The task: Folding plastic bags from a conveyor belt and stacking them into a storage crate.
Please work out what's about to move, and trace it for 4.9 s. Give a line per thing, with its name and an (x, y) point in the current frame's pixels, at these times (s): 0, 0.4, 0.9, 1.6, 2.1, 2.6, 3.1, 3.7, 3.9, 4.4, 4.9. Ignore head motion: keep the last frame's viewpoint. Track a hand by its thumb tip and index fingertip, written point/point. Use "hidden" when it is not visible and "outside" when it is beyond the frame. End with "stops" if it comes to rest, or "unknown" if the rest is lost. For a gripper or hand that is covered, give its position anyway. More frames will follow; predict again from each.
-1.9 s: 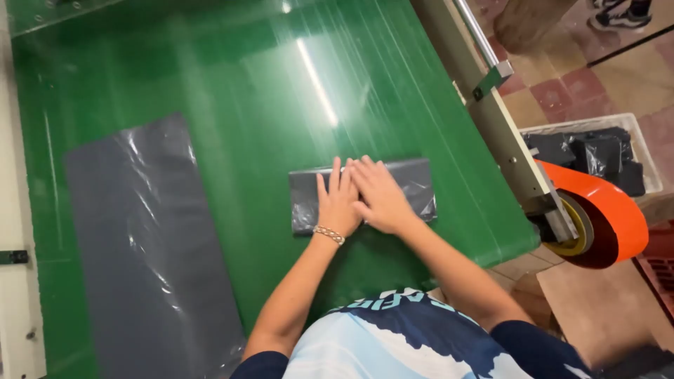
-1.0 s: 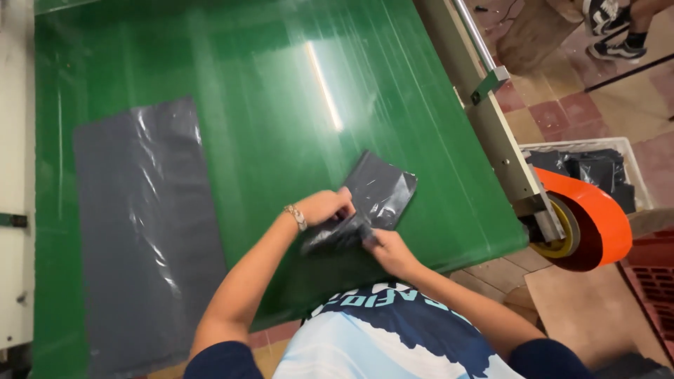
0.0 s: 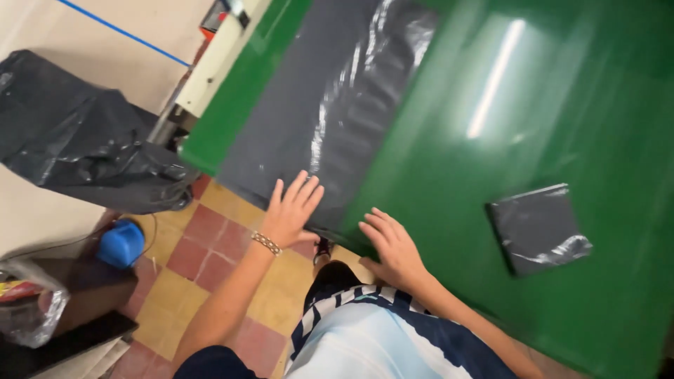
black plastic bag: (332, 111) (325, 105) (338, 80) (368, 70) (371, 65) (377, 69) (377, 71) (363, 70) (351, 81) (348, 77) (356, 97)
left hand: (314, 240)/(322, 188) (266, 180)/(272, 178) (274, 124)/(282, 118) (329, 22)/(318, 15) (370, 65)/(373, 40) (254, 8)/outside (251, 44)/(232, 22) outside/(345, 30) (289, 9)/(311, 32) (293, 94)/(298, 66) (314, 127)/(310, 126)
right hand: (361, 259)/(360, 223) (310, 228)/(314, 196) (353, 180)/(357, 168) (412, 41)/(431, 43) (416, 41)/(430, 41) (414, 45)/(427, 41) (414, 48)/(426, 45) (404, 61)/(403, 46) (391, 88)/(393, 84) (407, 106)/(392, 92) (310, 132)/(307, 125)

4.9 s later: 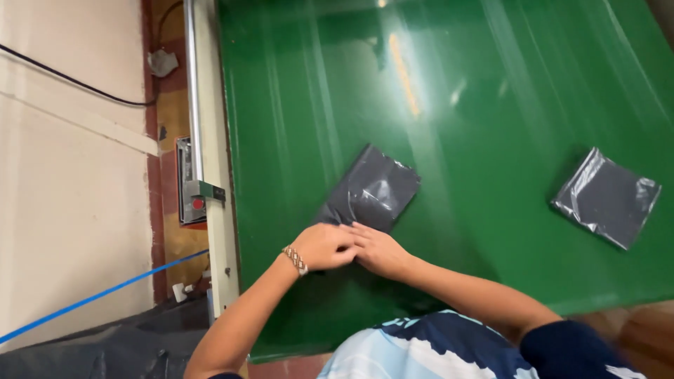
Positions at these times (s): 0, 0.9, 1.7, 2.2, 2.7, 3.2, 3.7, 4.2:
black plastic bag: (607, 198) (607, 198) (584, 202) outside outside outside outside outside
black plastic bag: (369, 195) (419, 201) (592, 191) outside outside outside outside outside
left hand: (358, 251)/(351, 250) (399, 194)/(391, 191) (576, 166)/(555, 164) (665, 227)/outside outside outside outside outside
right hand: (352, 254)/(347, 250) (423, 211)/(434, 193) (616, 204)/(650, 183) outside outside outside outside outside

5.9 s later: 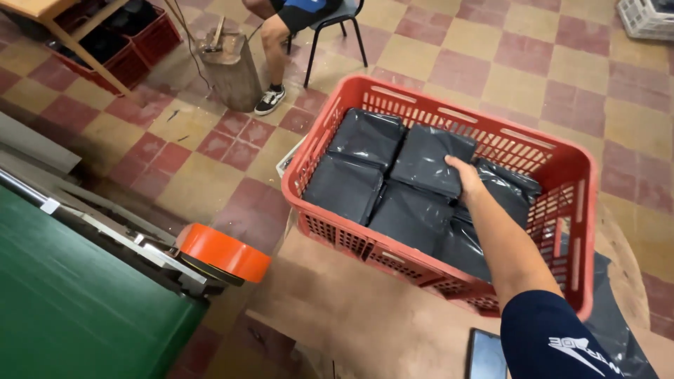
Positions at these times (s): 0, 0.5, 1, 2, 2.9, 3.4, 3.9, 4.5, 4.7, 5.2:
black plastic bag: hidden outside outside (30, 372) outside outside outside outside outside (26, 323)
right hand: (445, 157)/(442, 163) (437, 161)/(461, 173) (287, 297)/(290, 274) outside/(45, 364) outside outside outside outside (23, 372)/(10, 367) outside

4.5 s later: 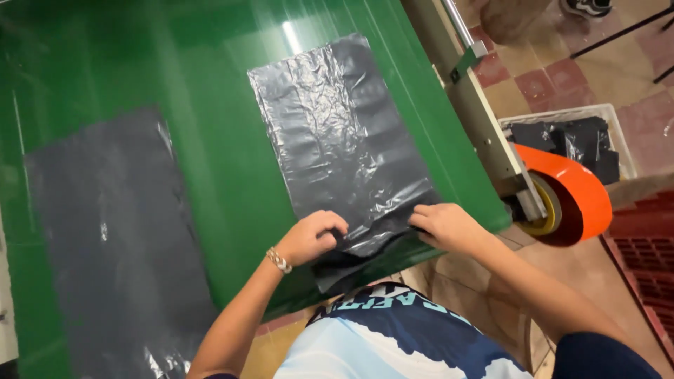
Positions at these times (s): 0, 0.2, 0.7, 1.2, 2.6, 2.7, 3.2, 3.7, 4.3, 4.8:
black plastic bag: (342, 158) (337, 134) (336, 111) (334, 94) (331, 97) (331, 98) (329, 104) (333, 111) (331, 129) (338, 131)
left hand: (341, 239)/(346, 233) (277, 153)/(327, 179) (282, 123)/(265, 124) (294, 173)/(286, 185) (283, 158)/(282, 164) (282, 159)/(279, 163) (280, 168)/(276, 167) (348, 138)/(335, 112) (242, 109)/(288, 110) (314, 177)/(310, 171)
right hand: (419, 236)/(417, 226) (400, 173)/(393, 162) (339, 49)/(341, 43) (405, 104)/(414, 109) (407, 127)/(409, 105) (408, 124)/(410, 105) (407, 130)/(409, 113) (356, 74)/(360, 37) (383, 113)/(378, 113) (384, 148)/(372, 132)

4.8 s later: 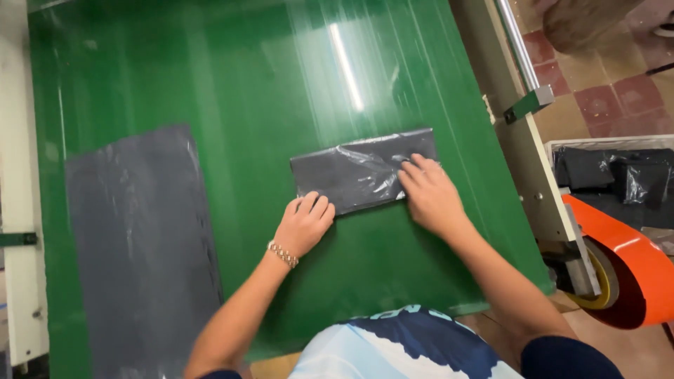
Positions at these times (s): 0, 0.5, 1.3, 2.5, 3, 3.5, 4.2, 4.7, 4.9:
black plastic bag: (364, 172) (370, 194) (375, 183) stops
black plastic bag: (142, 253) (142, 253) (179, 249) (197, 270) (161, 264) (165, 255) (185, 177) (170, 170) (175, 172)
left hand: (334, 214)/(330, 207) (359, 199)/(358, 211) (221, 260)/(185, 247) outside (156, 356)/(123, 336) (116, 327)/(148, 309) (99, 207)/(95, 212) (82, 204)/(72, 186) (82, 202)/(72, 181)
right hand: (412, 191)/(401, 173) (372, 237)/(367, 226) (369, 253)/(365, 240) outside outside/(190, 376) (195, 335)/(192, 331) (184, 173)/(203, 132) (161, 193)/(141, 173) (185, 144)/(194, 124)

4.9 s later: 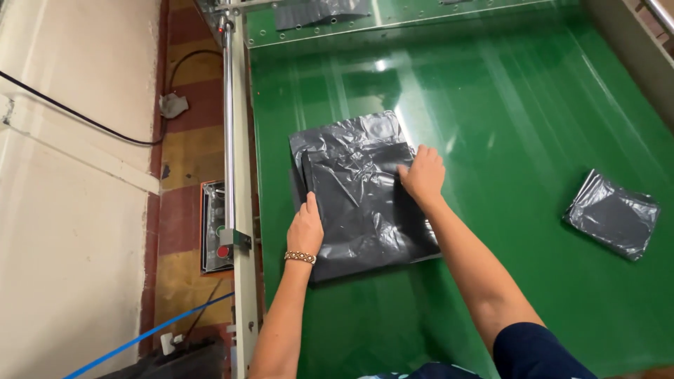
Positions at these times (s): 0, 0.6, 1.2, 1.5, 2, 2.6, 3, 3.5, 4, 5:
black plastic bag: (613, 215) (613, 215) (613, 215) (613, 215) (613, 215) (613, 215) (616, 214) (644, 297) (542, 294) (566, 291)
black plastic bag: (363, 197) (362, 202) (373, 208) (372, 209) (374, 244) (374, 243) (380, 248) (432, 370) (437, 378) (437, 375)
left hand: (313, 214)/(310, 193) (376, 226)/(365, 198) (357, 222)/(364, 215) (351, 216)/(360, 211) (286, 239)/(297, 232) (306, 241)/(314, 232) (337, 297)/(332, 286) outside outside (389, 366)/(388, 348)
right hand: (400, 169)/(418, 152) (393, 181)/(417, 173) (400, 169)/(427, 181) (398, 164)/(403, 154) (439, 231)/(429, 219) (441, 212)/(436, 213) (596, 257)/(612, 225) (657, 314)/(658, 308) (570, 304)/(568, 287) (476, 355)/(464, 326)

